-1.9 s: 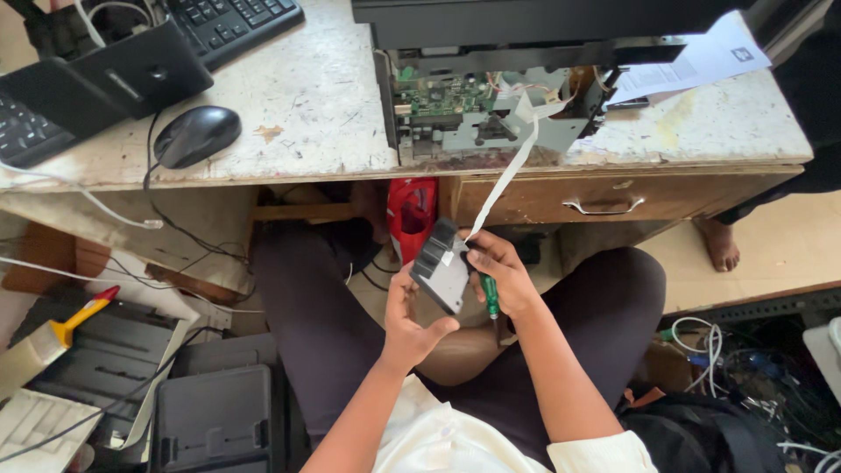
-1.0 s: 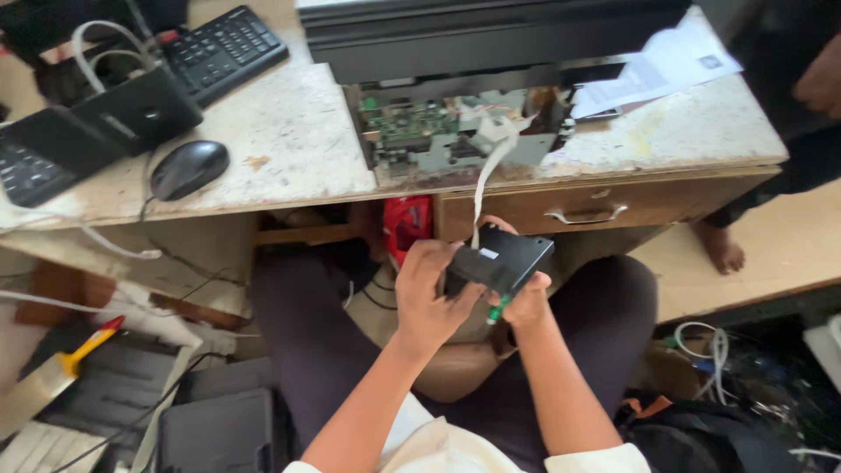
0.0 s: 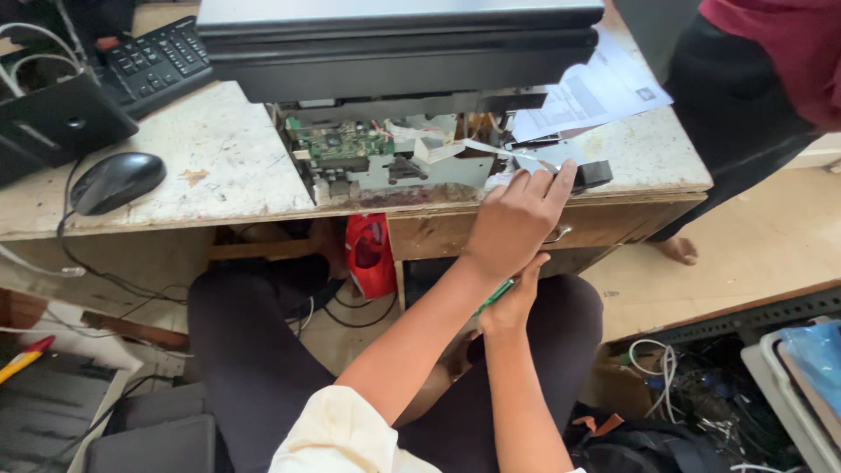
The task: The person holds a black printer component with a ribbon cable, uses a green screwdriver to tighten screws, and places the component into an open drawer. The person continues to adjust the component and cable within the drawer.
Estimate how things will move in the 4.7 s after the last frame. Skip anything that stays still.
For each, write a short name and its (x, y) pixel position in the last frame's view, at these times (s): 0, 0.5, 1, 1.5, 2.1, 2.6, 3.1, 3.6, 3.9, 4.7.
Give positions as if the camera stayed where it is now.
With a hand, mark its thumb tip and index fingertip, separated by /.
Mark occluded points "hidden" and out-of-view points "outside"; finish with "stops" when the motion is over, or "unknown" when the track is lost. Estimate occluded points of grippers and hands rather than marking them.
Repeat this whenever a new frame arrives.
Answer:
green-handled screwdriver: (494, 297) (481, 303) (463, 310) (466, 315) (663, 365) (766, 373) hidden hidden hidden hidden
wooden desk drawer: (559, 227) (559, 227) (534, 228) (540, 240) (543, 283) (555, 337) (570, 360) stops
left hand: (545, 206)/(567, 159) (501, 237)/(493, 217) (397, 250)/(395, 231) (411, 263)/(405, 258) (395, 349)/(403, 358) (400, 454)/(385, 459) outside (441, 412)/(394, 416) (510, 269)/(499, 241) (511, 208)/(512, 198)
right hand: (545, 257)/(515, 228) (540, 245)/(509, 251) (493, 253)/(469, 270) (477, 270)/(466, 285) (710, 287)/(661, 305) (707, 308)/(708, 312) (576, 286)/(572, 271) (546, 279)/(548, 267) (562, 263)/(563, 256) (553, 261)/(555, 252)

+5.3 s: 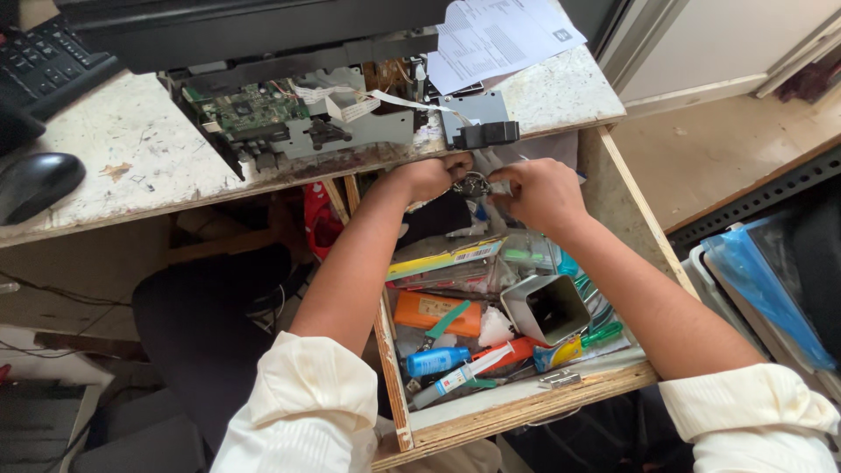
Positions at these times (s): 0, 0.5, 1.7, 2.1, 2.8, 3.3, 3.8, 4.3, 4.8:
left hand: (456, 175)/(461, 175) (463, 178)/(465, 174) (472, 174)/(474, 161) (479, 173)/(472, 162) (479, 174)/(468, 168) (478, 171)/(466, 168) (475, 173)/(463, 174) (470, 177)/(464, 171) (464, 193)/(456, 182)
right hand: (491, 203)/(491, 179) (481, 204)/(488, 185) (489, 192)/(491, 183) (483, 194)/(486, 184) (483, 198)/(481, 182) (481, 198)/(479, 186) (482, 199)/(478, 190) (498, 198)/(494, 184) (536, 145)/(539, 118)

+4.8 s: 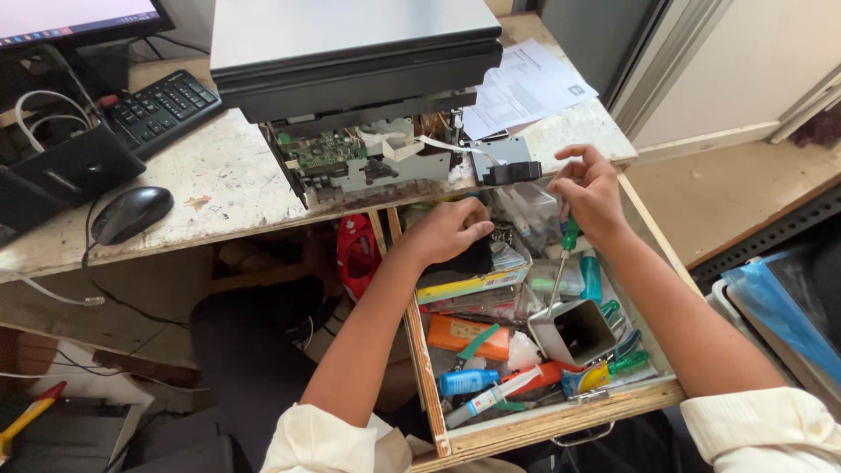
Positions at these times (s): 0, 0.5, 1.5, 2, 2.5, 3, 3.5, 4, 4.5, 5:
black printer component with ribbon cable: (505, 162) (494, 200) (493, 207) (479, 267) (474, 244) stops
green-handled screwdriver: (566, 247) (572, 269) (574, 264) (551, 284) (573, 277) (566, 277) (563, 276) (554, 280) (551, 280) (563, 269)
left hand: (491, 227)/(483, 218) (488, 233)/(471, 169) (475, 220)/(469, 182) (462, 213)/(485, 223) (451, 219)/(460, 201) (448, 221)/(450, 208) (456, 223)/(456, 207) (456, 222)/(456, 208) (450, 222)/(453, 211) (449, 219)/(450, 209)
right hand: (556, 185)/(558, 162) (530, 207)/(518, 197) (522, 208)/(513, 205) (498, 228)/(485, 221) (520, 219)/(509, 212) (513, 223)/(504, 215) (509, 226)/(506, 217) (504, 225)/(506, 221) (501, 221)/(503, 217) (532, 193)/(530, 193)

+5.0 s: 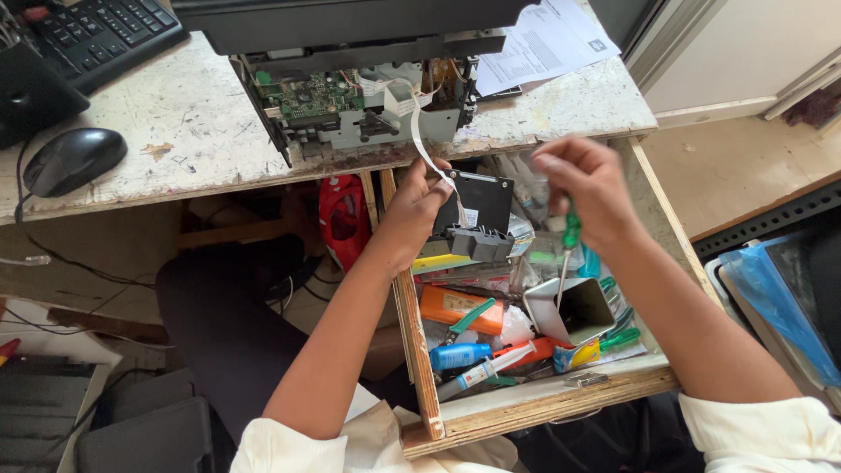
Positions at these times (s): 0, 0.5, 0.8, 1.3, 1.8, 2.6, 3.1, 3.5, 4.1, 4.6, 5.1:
green-handled screwdriver: (569, 244) (575, 202) (553, 171) (570, 195) (544, 214) (565, 199) (598, 164) (587, 167) (580, 171) (571, 181) (542, 211)
right hand: (544, 159)/(541, 159) (576, 147)/(586, 157) (533, 170)/(541, 157) (573, 172)/(569, 153) (572, 206)/(550, 191) (563, 189)/(554, 153) (619, 158)/(666, 113) (602, 168)/(644, 127) (591, 166)/(631, 130) (580, 180)/(618, 150) (538, 243)/(554, 230)

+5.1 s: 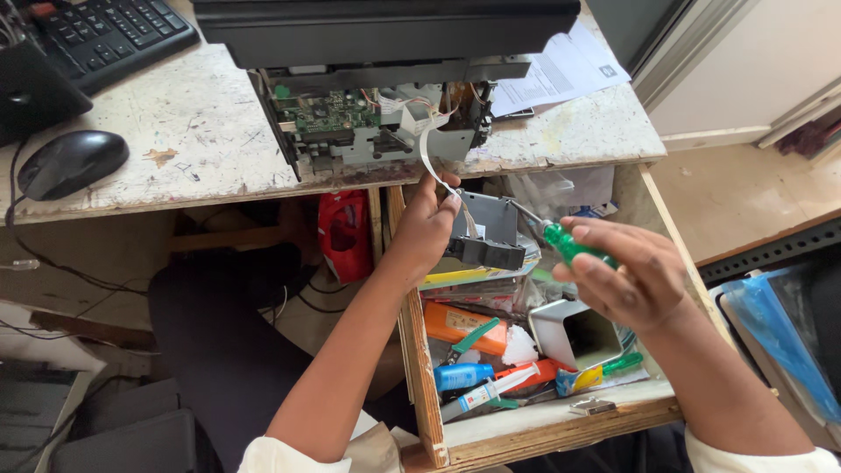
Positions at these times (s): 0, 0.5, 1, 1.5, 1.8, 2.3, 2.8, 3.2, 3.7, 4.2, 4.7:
green-handled screwdriver: (560, 239) (559, 216) (588, 192) (590, 201) (593, 201) (587, 203) (591, 208) (589, 208) (587, 210) (590, 201) (584, 211)
right hand: (552, 270)/(574, 261) (578, 228)/(598, 205) (599, 196)/(634, 160) (626, 199)/(643, 163) (607, 205)/(645, 161) (615, 210)/(637, 170) (601, 206)/(636, 173) (619, 218)/(638, 176) (622, 217)/(632, 178) (640, 209)/(643, 167) (580, 215)/(614, 176)

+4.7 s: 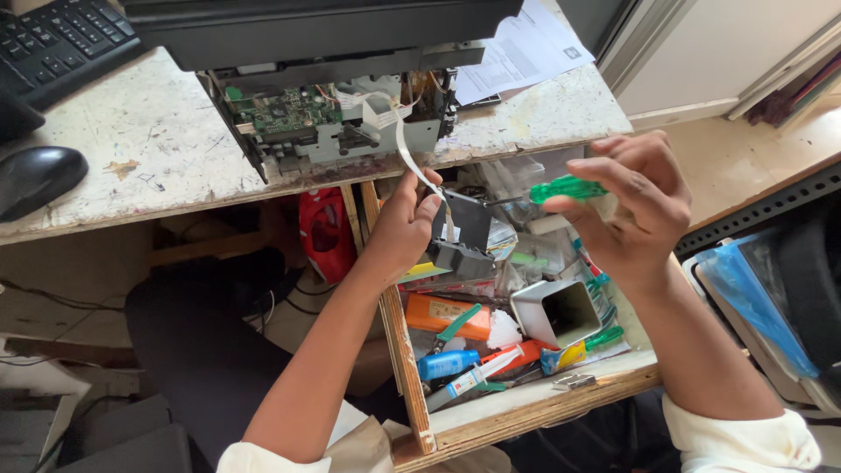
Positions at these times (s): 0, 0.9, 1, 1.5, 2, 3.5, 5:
black printer component with ribbon cable: (461, 234) (454, 233) (456, 227) (455, 228) (457, 225) (459, 216) (469, 248)
green-handled screwdriver: (548, 192) (546, 200) (556, 195) (606, 168) (530, 203) (533, 209) (579, 171)
left hand: (438, 198)/(440, 183) (428, 203)/(428, 181) (428, 201)/(426, 177) (427, 206)/(431, 176) (430, 206)/(439, 183) (438, 211)/(447, 188) (468, 218)/(465, 215)
right hand: (545, 196)/(573, 155) (541, 222)/(564, 192) (571, 214)/(596, 179) (642, 113)/(640, 107) (484, 214)/(489, 196) (487, 217)/(500, 193) (585, 173)/(638, 134)

